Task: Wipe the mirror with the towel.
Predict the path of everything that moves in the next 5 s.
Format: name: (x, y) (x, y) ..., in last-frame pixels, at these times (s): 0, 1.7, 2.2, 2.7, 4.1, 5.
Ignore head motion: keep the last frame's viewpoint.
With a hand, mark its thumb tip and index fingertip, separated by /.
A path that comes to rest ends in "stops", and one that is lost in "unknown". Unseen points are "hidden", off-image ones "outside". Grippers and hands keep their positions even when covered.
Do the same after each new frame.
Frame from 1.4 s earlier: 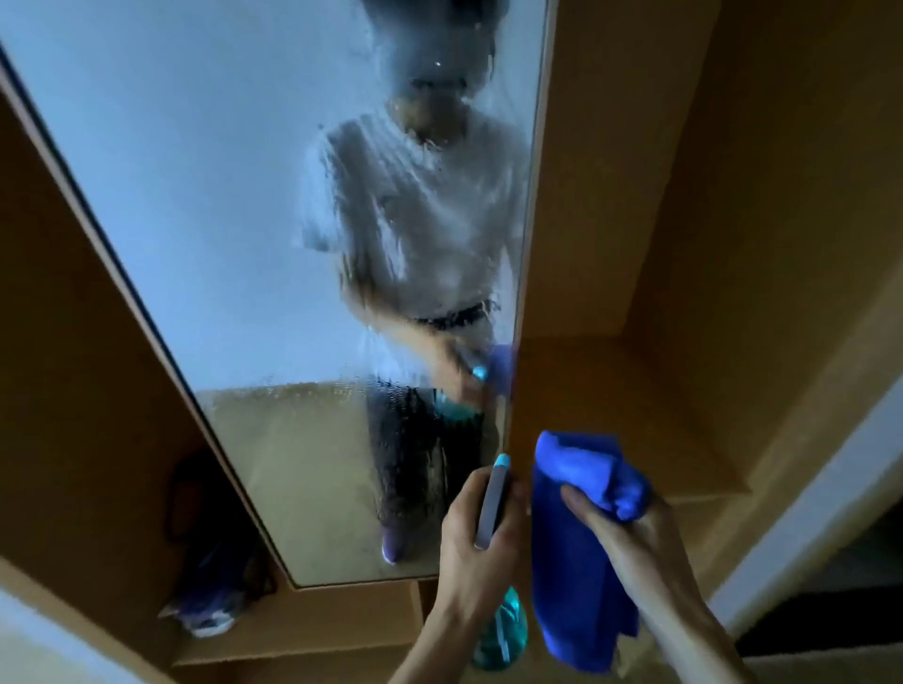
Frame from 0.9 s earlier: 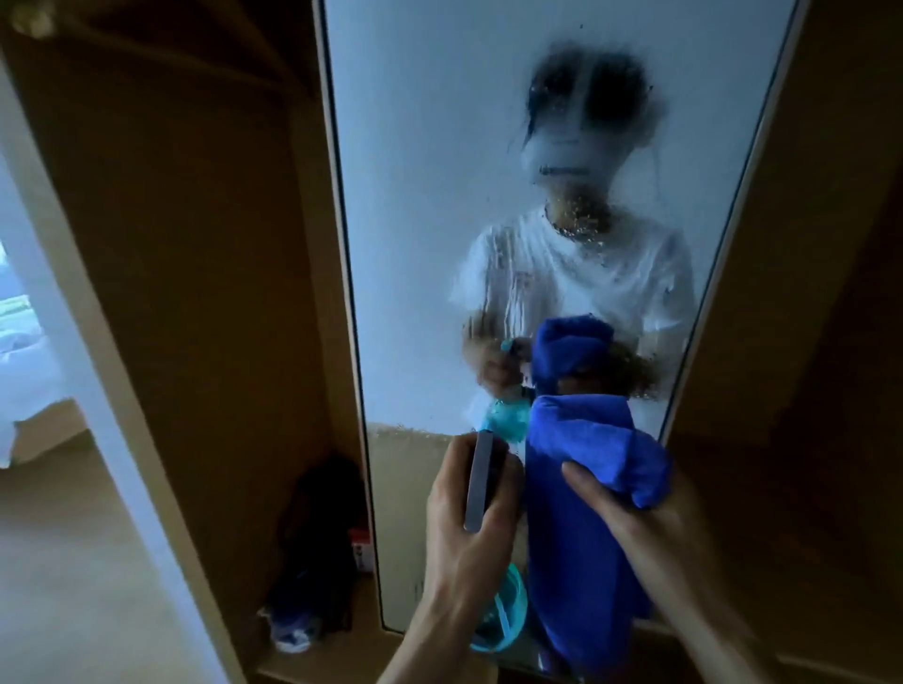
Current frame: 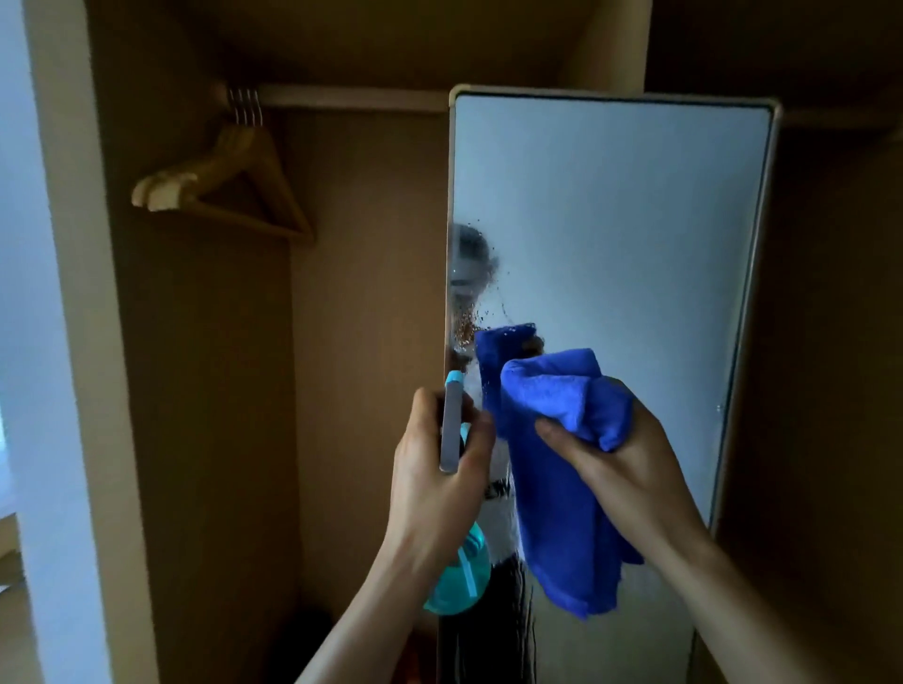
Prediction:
teal spray bottle: (457, 529) (433, 299) (434, 311) (434, 326) (484, 306) (505, 322)
blue towel: (567, 472) (544, 110) (544, 237) (552, 137) (626, 127) (696, 120)
left hand: (486, 413)/(474, 426) (450, 220)/(436, 212) unknown
right hand: (543, 424)/(556, 396) (513, 120)/(474, 58) (513, 275)/(470, 221) (524, 142)/(485, 74) (601, 119)/(563, 65) (666, 107)/(636, 48)

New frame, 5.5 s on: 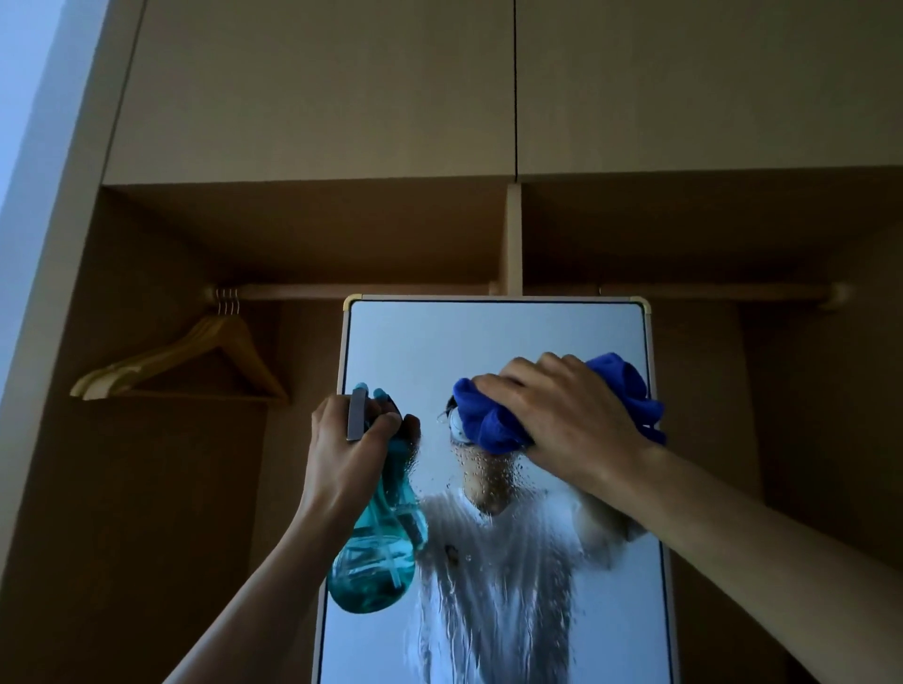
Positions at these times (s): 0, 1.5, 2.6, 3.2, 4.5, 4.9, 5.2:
teal spray bottle: (372, 525) (376, 519) (356, 504) (328, 509) (338, 529) (352, 534) (349, 532)
blue towel: (557, 406) (640, 333) (630, 376) (491, 372) (581, 366) (634, 379) (596, 393)
left hand: (404, 410)/(381, 401) (401, 413)/(380, 409) (389, 396)/(366, 384) (353, 409)/(347, 397) (358, 417)/(348, 406) (364, 423)/(349, 417) (361, 422)/(347, 416)
right hand: (518, 421)/(484, 389) (621, 335)/(575, 289) (626, 340)/(652, 312) (476, 338)/(492, 294) (577, 326)/(598, 301) (635, 341)/(663, 316) (595, 357)/(616, 322)

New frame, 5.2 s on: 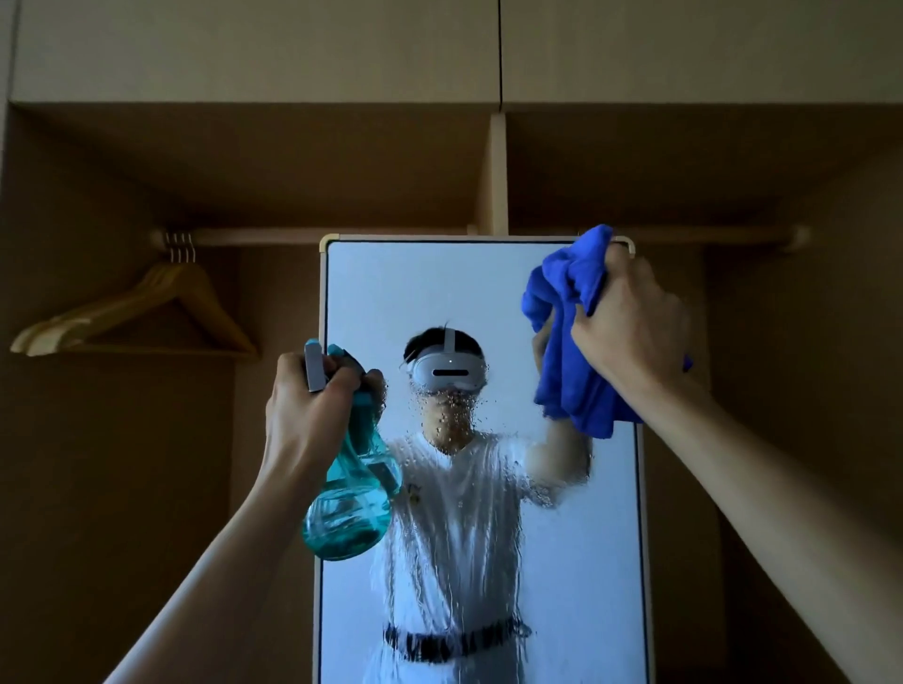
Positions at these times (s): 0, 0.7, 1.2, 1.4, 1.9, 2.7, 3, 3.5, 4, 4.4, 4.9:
teal spray bottle: (344, 475) (306, 526) (299, 548) (298, 559) (292, 581) (305, 597) (308, 605) (333, 574) (342, 583) (359, 592) (365, 606)
blue towel: (583, 333) (381, 382) (401, 352) (401, 406) (400, 434) (415, 445) (425, 434) (481, 362) (505, 422) (544, 357) (560, 460)
left hand: (350, 368)/(333, 363) (329, 417)/(316, 411) (312, 450)/(311, 438) (309, 458)/(308, 443) (308, 482)/(314, 457) (326, 484)/(318, 476) (335, 493)/(320, 484) (360, 458)/(339, 450) (372, 470)/(345, 463) (386, 478)/(356, 469) (389, 490)/(361, 479)
right hand: (583, 297)/(605, 262) (360, 355)/(351, 315) (376, 363)/(345, 349) (373, 414)/(336, 394) (372, 434)/(337, 412) (384, 447)/(353, 424) (394, 428)/(359, 405) (455, 380)/(419, 343) (481, 428)/(434, 402) (507, 371)/(479, 335) (539, 463)/(490, 440)

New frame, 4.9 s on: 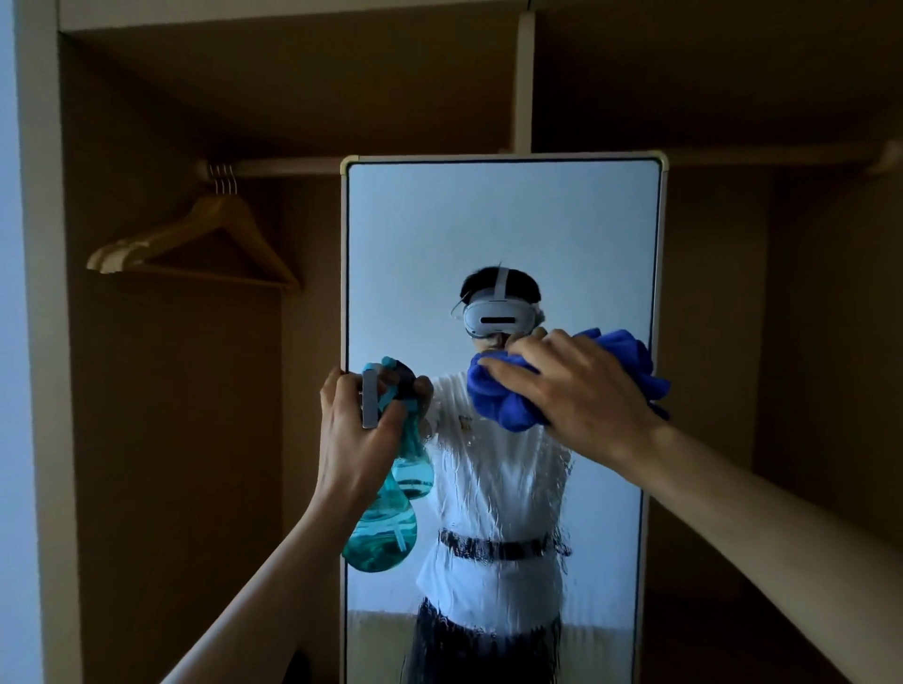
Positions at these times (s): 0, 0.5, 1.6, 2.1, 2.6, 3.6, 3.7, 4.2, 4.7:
teal spray bottle: (378, 492) (380, 496) (381, 500) (359, 500) (347, 477) (316, 477) (315, 475) (328, 477) (358, 483)
blue towel: (564, 381) (608, 292) (629, 374) (615, 386) (621, 365) (355, 363) (356, 364) (421, 354) (582, 362)
left hand: (401, 398)/(378, 389) (402, 406)/(381, 396) (400, 414)/(377, 406) (381, 412)/(365, 392) (366, 394)/(357, 384) (321, 393)/(327, 388) (324, 391)/(327, 388) (346, 384)/(343, 388) (374, 393)/(361, 384)
right hand: (545, 384)/(497, 359) (570, 292)/(539, 259) (614, 381)/(566, 335) (615, 358)/(616, 319) (628, 336)/(652, 316) (344, 345)/(371, 314) (349, 341)/(376, 312) (421, 320)/(441, 292) (586, 323)/(591, 310)

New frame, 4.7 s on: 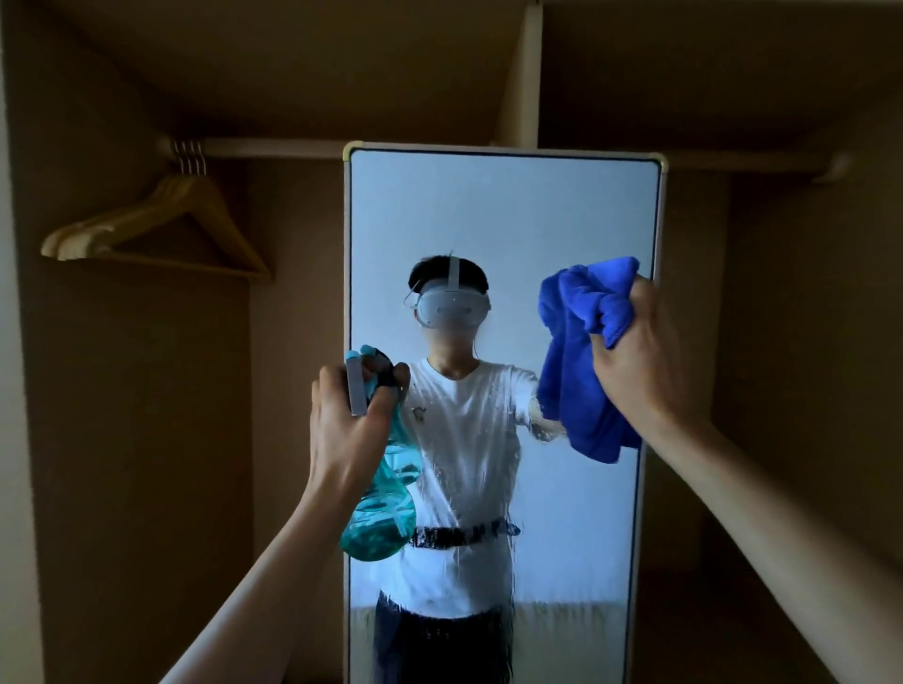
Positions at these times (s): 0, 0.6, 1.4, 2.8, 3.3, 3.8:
teal spray bottle: (374, 482) (375, 487) (332, 521) (310, 547) (315, 581) (330, 569)
blue towel: (593, 355) (633, 360) (423, 366) (427, 442) (432, 440) (451, 432)
left hand: (388, 389)/(369, 380) (394, 394)/(375, 380) (353, 435)/(340, 428) (327, 467)/(337, 446) (334, 501)/(338, 483) (355, 486)/(342, 476)
right hand: (595, 318)/(602, 306) (645, 328)/(656, 316) (415, 343)/(417, 306) (394, 443)/(363, 422) (400, 435)/(370, 411) (422, 426)/(389, 399)

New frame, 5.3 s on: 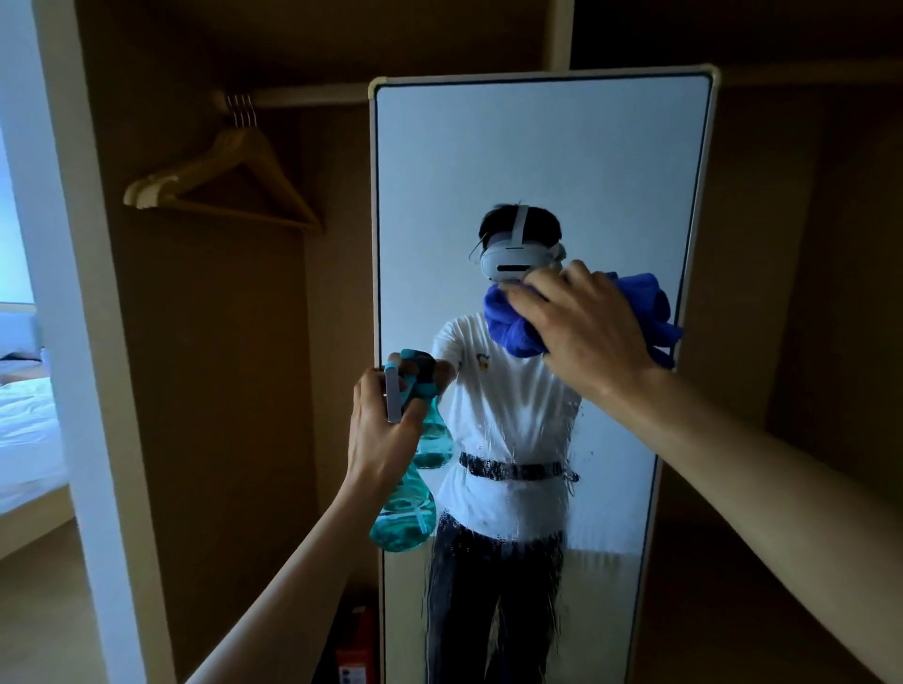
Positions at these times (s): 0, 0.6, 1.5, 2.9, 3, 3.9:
teal spray bottle: (401, 477) (403, 483) (406, 485) (397, 472) (395, 469) (368, 471)
blue towel: (581, 319) (590, 396) (630, 422) (655, 380) (647, 383) (512, 384)
left hand: (424, 402)/(404, 384) (426, 403)/(402, 383) (425, 411)/(398, 381) (418, 403)/(398, 383) (415, 402)/(395, 386) (382, 408)/(366, 399)
right hand: (554, 321)/(523, 293) (568, 397)/(525, 365) (599, 432)/(558, 402) (661, 363)/(684, 329) (656, 364)/(680, 334) (509, 365)/(534, 337)

